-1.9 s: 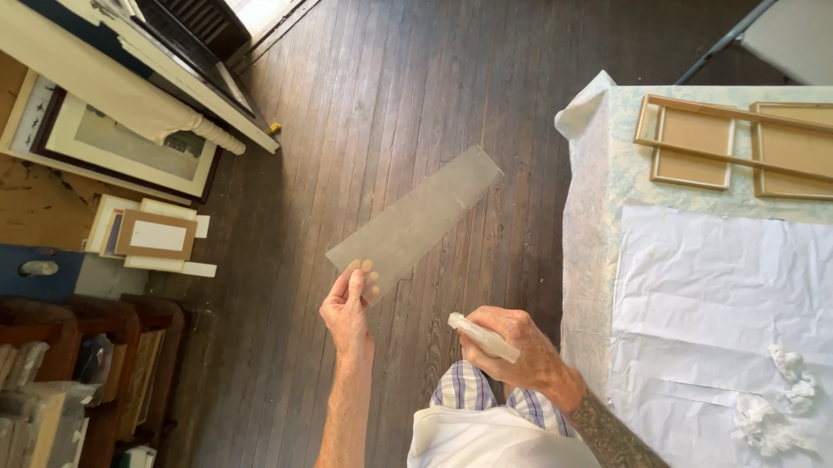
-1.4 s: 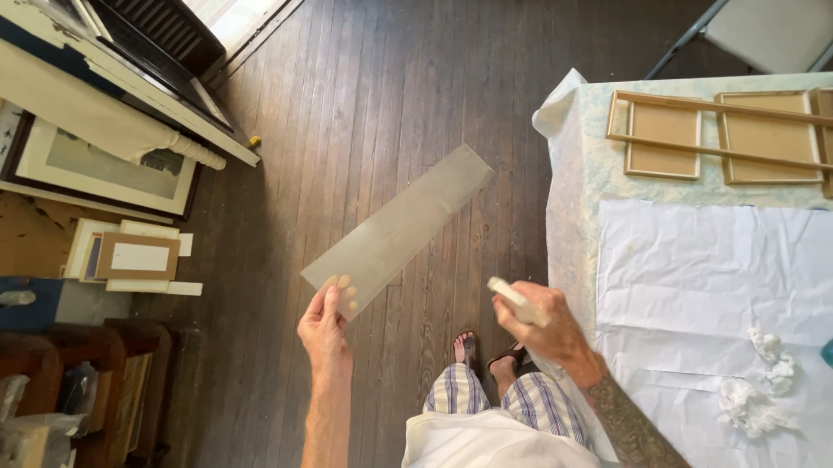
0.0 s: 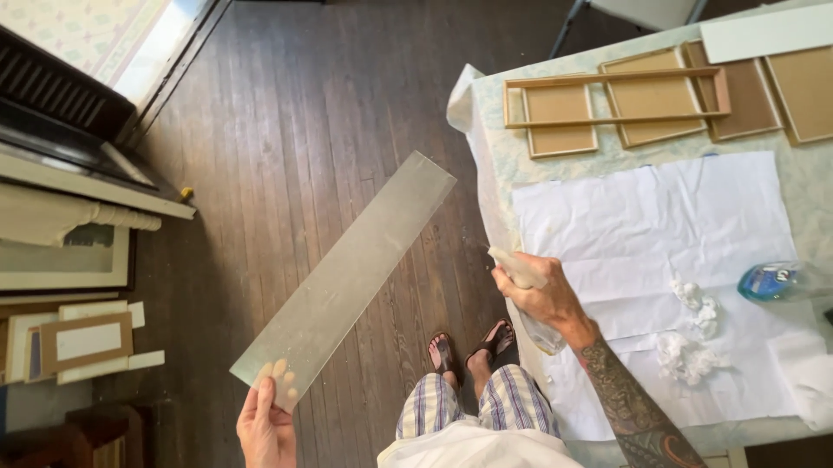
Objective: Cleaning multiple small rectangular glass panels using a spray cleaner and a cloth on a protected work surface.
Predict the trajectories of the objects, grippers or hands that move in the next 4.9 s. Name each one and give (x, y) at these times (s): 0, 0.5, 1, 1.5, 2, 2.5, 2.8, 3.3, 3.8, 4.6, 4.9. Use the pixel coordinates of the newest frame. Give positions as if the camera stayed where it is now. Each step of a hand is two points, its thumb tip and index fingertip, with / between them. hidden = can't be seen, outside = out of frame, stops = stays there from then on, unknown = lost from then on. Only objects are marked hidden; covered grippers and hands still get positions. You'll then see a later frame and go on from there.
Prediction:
long rectangular glass panel: (349, 279) (406, 258) (482, 280) (501, 277) (514, 269) (518, 268) (516, 272) (520, 267) stops
clear spray bottle: (531, 302) (663, 287) (748, 243) stops
crumpled white paper towel: (689, 359) (689, 359) (689, 359) (676, 350) (623, 225) (582, 240) (450, 262) (621, 252) (427, 307) (481, 273) (460, 251)
left hand: (268, 381)/(271, 366) (338, 328)/(342, 318) (378, 322)/(386, 311) (409, 310)/(412, 302) (412, 302)/(422, 300) (419, 298)/(425, 291) (413, 302)/(418, 294) (397, 290)/(423, 289) (376, 280)/(427, 288) (375, 278)/(434, 288) (369, 283)/(428, 292)
right hand: (501, 271)/(491, 253) (665, 266)/(667, 258) (759, 225)/(769, 221) (663, 359)/(675, 341) (618, 225)/(624, 218) (570, 248)/(572, 231) (446, 277)/(446, 262) (613, 261)/(617, 246) (435, 321)/(430, 301) (488, 295)/(487, 273) (476, 272)/(457, 266)

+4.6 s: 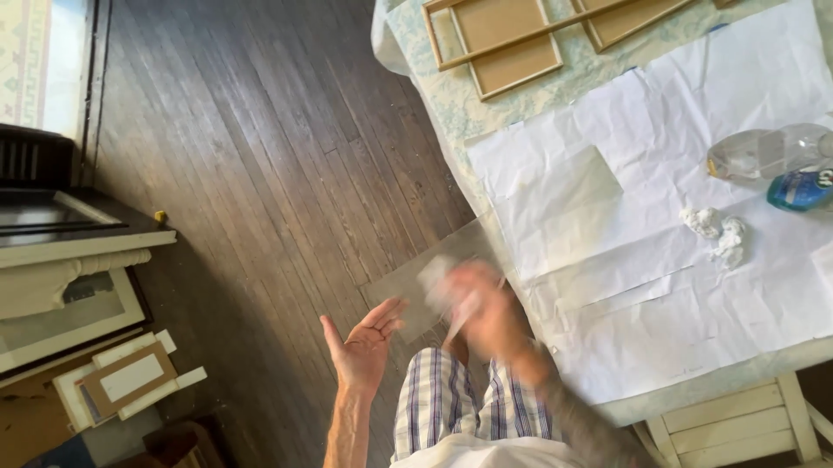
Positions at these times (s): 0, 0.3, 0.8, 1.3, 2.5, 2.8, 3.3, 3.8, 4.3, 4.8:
long rectangular glass panel: (492, 250) (498, 243) (490, 243) (489, 256) (493, 260) (503, 258) (500, 262) (501, 262) (503, 263) (496, 269)
crumpled white paper towel: (442, 279) (411, 261) (605, 169) (617, 186) (415, 337) (608, 208) (562, 228) (595, 260) (382, 342) (486, 246)
left hand: (324, 316)/(399, 301) (322, 318)/(394, 306) (371, 314)/(380, 299) (369, 320)/(375, 306) (383, 317)/(384, 307) (366, 311)/(387, 303) (328, 311)/(391, 306) (386, 321)/(391, 306) (343, 309)/(395, 308) (331, 312)/(397, 306)
right hand: (459, 299)/(452, 274) (438, 280)/(418, 270) (601, 174)/(593, 154) (617, 201)/(616, 176) (454, 328)/(435, 325) (600, 232)/(595, 203) (586, 253)/(566, 212) (603, 263)/(595, 246) (410, 360)/(393, 340) (475, 270)/(481, 241)

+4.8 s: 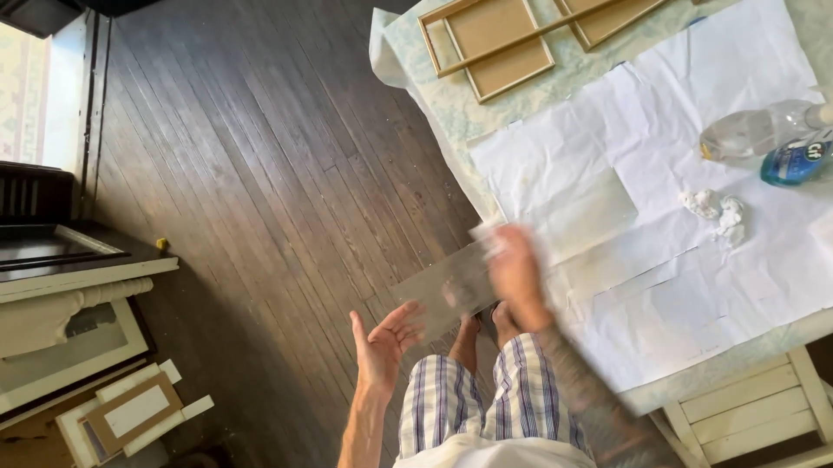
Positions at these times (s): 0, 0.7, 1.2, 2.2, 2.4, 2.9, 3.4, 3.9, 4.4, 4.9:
long rectangular glass panel: (510, 257) (509, 254) (506, 253) (500, 250) (506, 248) (528, 244) (558, 238) (497, 200) (484, 236) (490, 260)
crumpled white paper towel: (495, 241) (479, 278) (517, 302) (665, 277) (677, 295) (674, 288) stops
left hand: (352, 312)/(415, 303) (347, 313)/(410, 300) (381, 304)/(403, 297) (399, 305)/(392, 293) (407, 301)/(401, 284) unknown
right hand: (488, 262)/(492, 234) (492, 306)/(482, 277) (536, 297)/(519, 270) (663, 288)/(657, 265) (676, 294)/(669, 286) (664, 273)/(652, 260) (571, 203)/(565, 182) (547, 215)/(529, 200) (633, 185)/(656, 167) (757, 110)/(804, 83)

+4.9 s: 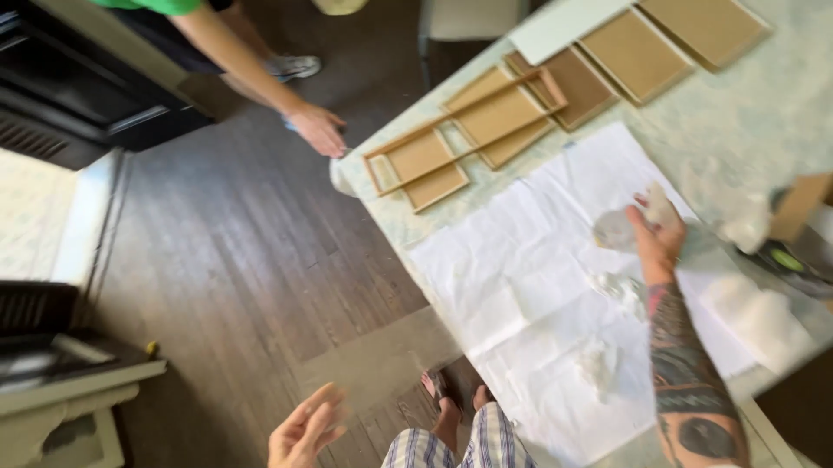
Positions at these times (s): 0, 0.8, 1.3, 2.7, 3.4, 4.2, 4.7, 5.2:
long rectangular glass panel: (416, 348) (364, 389) outside outside outside (248, 421) (385, 351) (439, 335)
clear spray bottle: (630, 224) (512, 361) outside (372, 462) (397, 414) outside (601, 239) (602, 221)
left hand: (326, 407)/(331, 387) (297, 445)/(304, 401) outside outside outside outside (279, 425)/(286, 402) (350, 411)/(354, 379)
right hand: (626, 207)/(653, 186) (486, 330)/(490, 326) outside (340, 461)/(349, 466) (363, 406)/(369, 408) outside (591, 215)/(592, 216) (604, 249)/(627, 227)

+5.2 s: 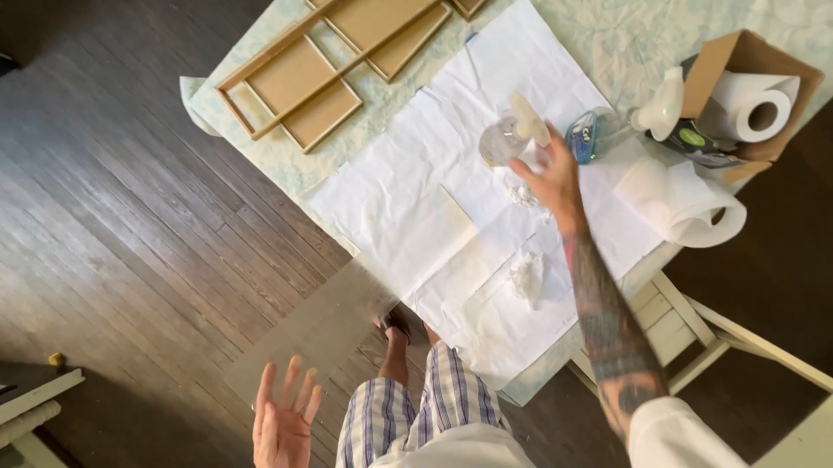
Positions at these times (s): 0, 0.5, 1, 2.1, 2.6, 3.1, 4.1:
crumpled white paper towel: (526, 277) (524, 276) (492, 231) (230, 403) (466, 210) (461, 207) (455, 210)
left hand: (270, 408)/(271, 369) (246, 407)/(275, 372) (228, 406)/(278, 374) (198, 432)/(277, 370) (193, 431)/(270, 370) (193, 426)/(269, 367) (196, 415)/(266, 361)
right hand: (514, 169)/(535, 138) (517, 286)/(521, 266) (491, 238)/(487, 221) (243, 418)/(221, 411) (469, 210)/(466, 198) (460, 214)/(453, 201) (455, 222)/(444, 209)

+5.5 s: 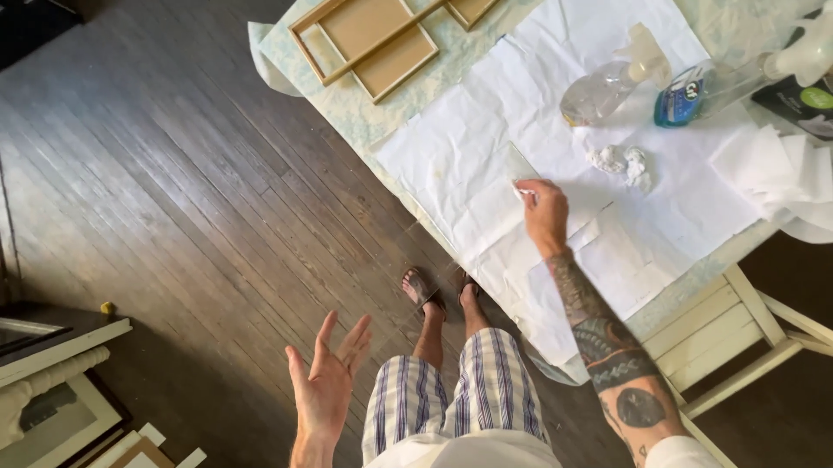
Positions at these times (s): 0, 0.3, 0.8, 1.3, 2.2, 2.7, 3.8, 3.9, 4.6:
long rectangular glass panel: (436, 250) (437, 244) (432, 253) (427, 249) (430, 255) (420, 256) (421, 258) (422, 255) (428, 254)
crumpled white paper towel: (525, 192) (400, 300) (492, 202) (332, 295) (447, 259) (333, 344) (309, 320) (327, 339) (308, 311)
left hand: (286, 346)/(337, 308) (289, 346)/(342, 307) (271, 355)/(342, 309) (262, 361)/(343, 314) (324, 343)/(352, 320) (331, 348)/(343, 311) (333, 348)/(340, 305) stops
right hand: (522, 196)/(512, 185) (417, 311)/(403, 299) (485, 206)/(476, 196) (363, 304)/(351, 295) (436, 260)/(431, 244) (361, 344)/(338, 345) (340, 327)/(313, 325) (357, 341)/(330, 341) (339, 323)/(315, 320)

